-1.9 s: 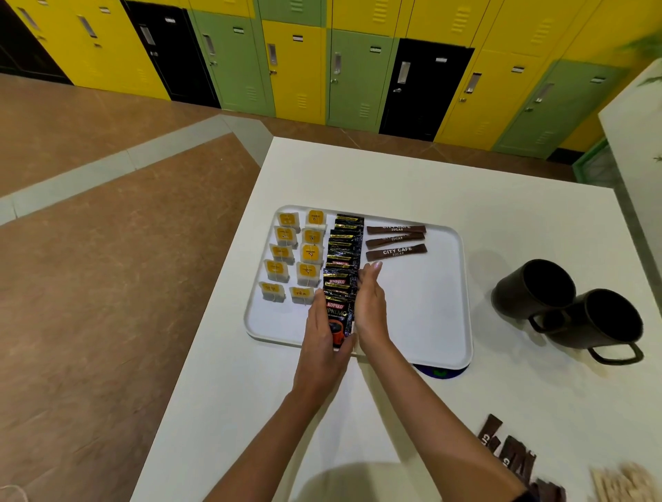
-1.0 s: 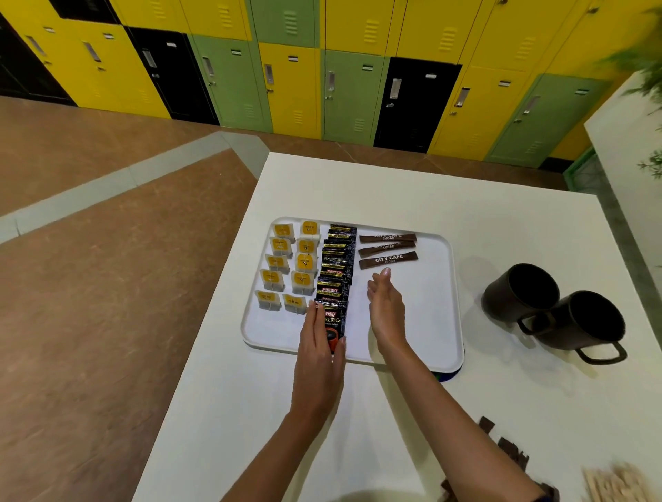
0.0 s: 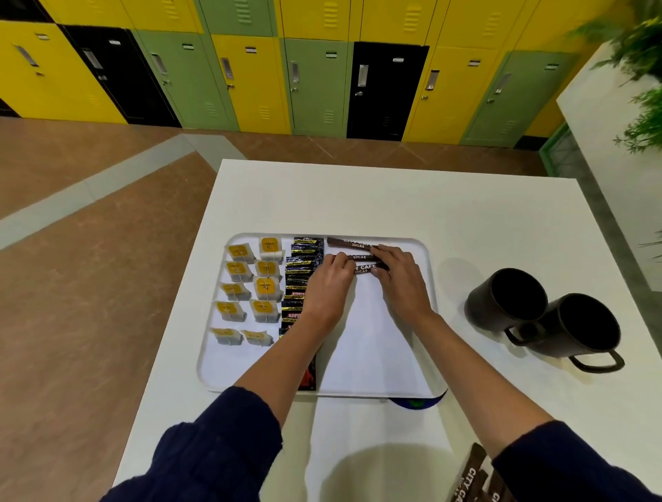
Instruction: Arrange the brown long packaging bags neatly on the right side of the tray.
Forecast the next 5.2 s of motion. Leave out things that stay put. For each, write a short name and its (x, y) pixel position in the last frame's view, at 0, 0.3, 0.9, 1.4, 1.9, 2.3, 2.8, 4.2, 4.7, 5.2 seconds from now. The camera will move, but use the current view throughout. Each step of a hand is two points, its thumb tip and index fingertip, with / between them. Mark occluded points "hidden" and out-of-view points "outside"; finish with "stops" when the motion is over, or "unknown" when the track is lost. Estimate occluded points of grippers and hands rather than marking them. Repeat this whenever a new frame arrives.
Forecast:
bunch of brown sugar sticks: hidden hidden hidden hidden hidden hidden hidden (457, 492) (438, 480) (450, 478)
left hand: (328, 304)/(346, 280) (323, 302)/(342, 277) (339, 274)/(347, 258) (339, 286)/(351, 266) (334, 293)/(346, 277) (335, 287)/(346, 267) (351, 335)/(361, 296) outside/(436, 487) (439, 487)/(427, 487) outside/(463, 482)
right hand: (377, 266)/(373, 245) (370, 266)/(367, 245) (367, 259)/(365, 255) (378, 254)/(367, 252) (374, 248)/(365, 246) (372, 247)/(373, 241) (386, 258)/(386, 250) outside outside/(511, 482) (446, 421)/(466, 401)

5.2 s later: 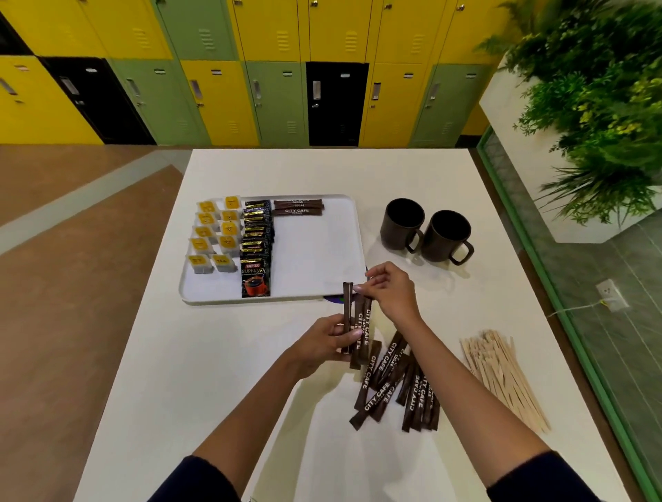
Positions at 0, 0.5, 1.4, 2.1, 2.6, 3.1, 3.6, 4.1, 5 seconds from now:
bunch of brown sugar sticks: (357, 324) (335, 300) (303, 226) (295, 224) (300, 223) (304, 222) (302, 226) (303, 224) (302, 217)
left hand: (362, 333)/(366, 326) (342, 306)/(345, 300) (285, 241)/(287, 252) (289, 241)/(289, 239) (301, 230)/(301, 227) (300, 217)/(296, 218) (290, 223)/(292, 225) (285, 229)/(290, 217) (280, 222)/(289, 221)
right hand: (353, 290)/(367, 278) (333, 289)/(337, 291) (296, 226)/(302, 227) (303, 215)/(302, 211) (309, 229)/(312, 225) (310, 219)/(310, 223) (316, 244)/(315, 236) (312, 233)/(311, 228) (313, 224)/(316, 212)

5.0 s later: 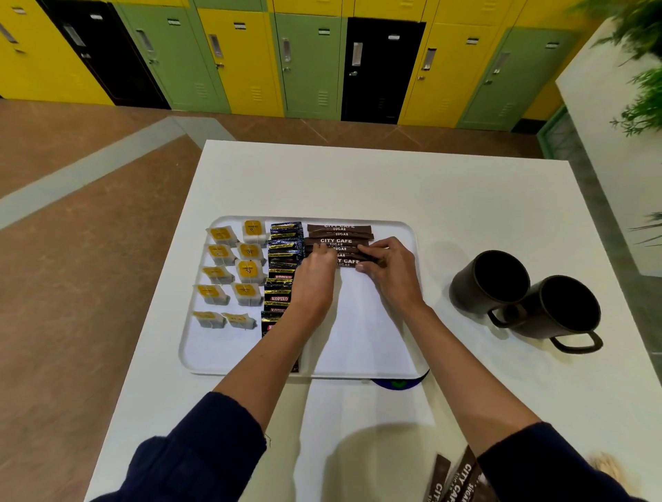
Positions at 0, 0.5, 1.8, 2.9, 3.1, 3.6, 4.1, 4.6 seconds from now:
pair of brown sugar sticks: hidden hidden (448, 491) (383, 395) (385, 362) (351, 320) (352, 297) (341, 276)
brown City Cafe sugar stick: hidden hidden outside (389, 462) (384, 429) (356, 361) (351, 342) (347, 333)
left hand: (316, 264)/(328, 260) (339, 261)/(329, 229) outside/(433, 489) (401, 444)/(403, 449) (395, 414)/(395, 411) (370, 352)/(370, 343) (358, 332)/(354, 328) (355, 323)/(350, 319)
right hand: (359, 266)/(364, 248) (375, 256)/(378, 243) outside (479, 414)/(479, 419) (438, 404)/(450, 386) (373, 348)/(371, 342) (370, 309)/(368, 297) (365, 278)/(376, 272)

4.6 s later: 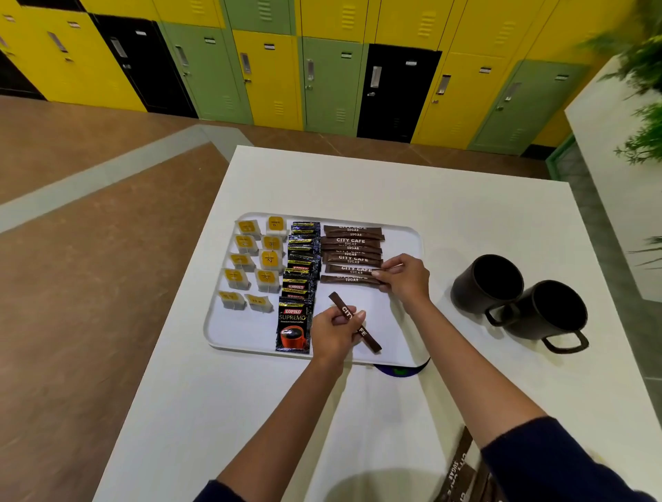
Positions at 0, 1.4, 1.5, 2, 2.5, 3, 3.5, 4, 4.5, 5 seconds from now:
brown City Cafe sugar stick: (355, 322) (357, 307) (356, 302) (351, 287) (350, 281) stops
pair of brown sugar sticks: hidden hidden hidden hidden hidden outside outside outside outside (421, 375)
brown City Cafe sugar stick: hidden hidden hidden hidden hidden outside outside outside outside (382, 413)
brown City Cafe sugar stick: hidden hidden hidden hidden hidden (456, 477) (459, 473) (448, 486) (427, 460) (363, 375)
left hand: (362, 313)/(358, 310) (342, 292)/(342, 300) (342, 290)/(343, 297) (336, 290)/(339, 296) (341, 293)/(337, 291) (436, 436)/(423, 433) (464, 501)/(441, 456) (433, 498)/(431, 492) (427, 479)/(421, 466) (377, 393)/(376, 397)
right hand: (373, 275)/(384, 269) (365, 274)/(374, 279) (368, 289)/(373, 295) (371, 288)/(376, 282) (380, 283)/(394, 282) (479, 427)/(482, 428) outside outside outside (420, 396)/(426, 382)

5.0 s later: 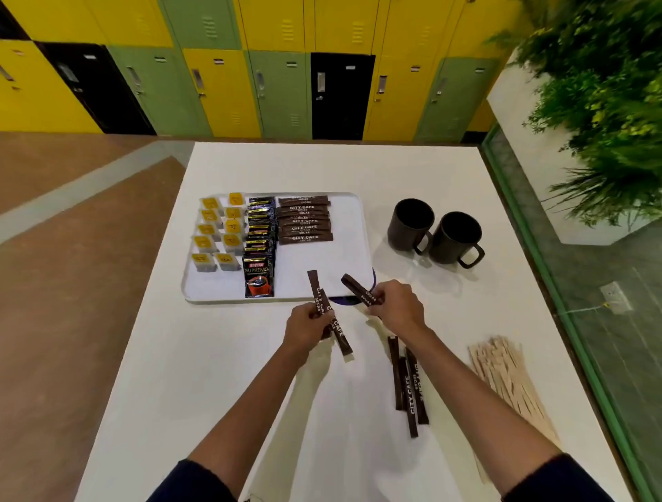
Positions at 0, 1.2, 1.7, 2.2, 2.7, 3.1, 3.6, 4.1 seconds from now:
pair of brown sugar sticks: (363, 293) (304, 254) (303, 250) stops
brown City Cafe sugar stick: (336, 326) (308, 290) (307, 288) (308, 281) (303, 261) (302, 254) stops
brown City Cafe sugar stick: (319, 300) (288, 275) (287, 272) (286, 269) (275, 266) (281, 268) (293, 261) (308, 263)
left hand: (332, 314)/(332, 317) (301, 280)/(301, 284) (300, 278)/(301, 282) (301, 273)/(303, 274) (291, 265)/(293, 268) (289, 261)/(287, 268) (297, 250)/(298, 264) (298, 283)/(295, 266)
right hand: (365, 310)/(370, 300) (310, 256)/(307, 245) (310, 251)/(308, 247) (305, 250)/(311, 245) (314, 269)/(312, 262) (314, 257)/(314, 253) (312, 266)/(311, 265) (325, 260)/(330, 257)

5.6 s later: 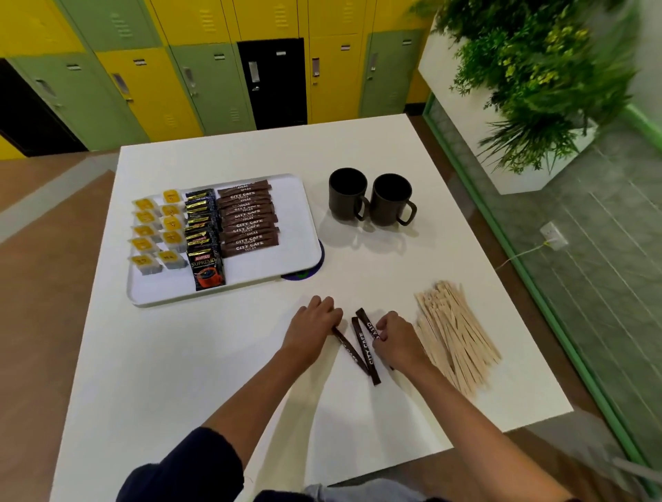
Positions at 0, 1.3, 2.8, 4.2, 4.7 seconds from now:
brown City Cafe sugar stick: (350, 350) (257, 256) (243, 252) hidden hidden
pair of brown sugar sticks: (369, 343) (294, 252) (246, 260) (261, 261) (263, 261)
left hand: (323, 326)/(334, 324) (235, 258)/(237, 264) (227, 270)/(229, 255) (251, 252)/(239, 233) (256, 253)/(241, 230)
right hand: (379, 340)/(379, 328) (295, 243)/(296, 248) (263, 261)/(254, 258) (267, 237)/(264, 232) (256, 231)/(261, 217)

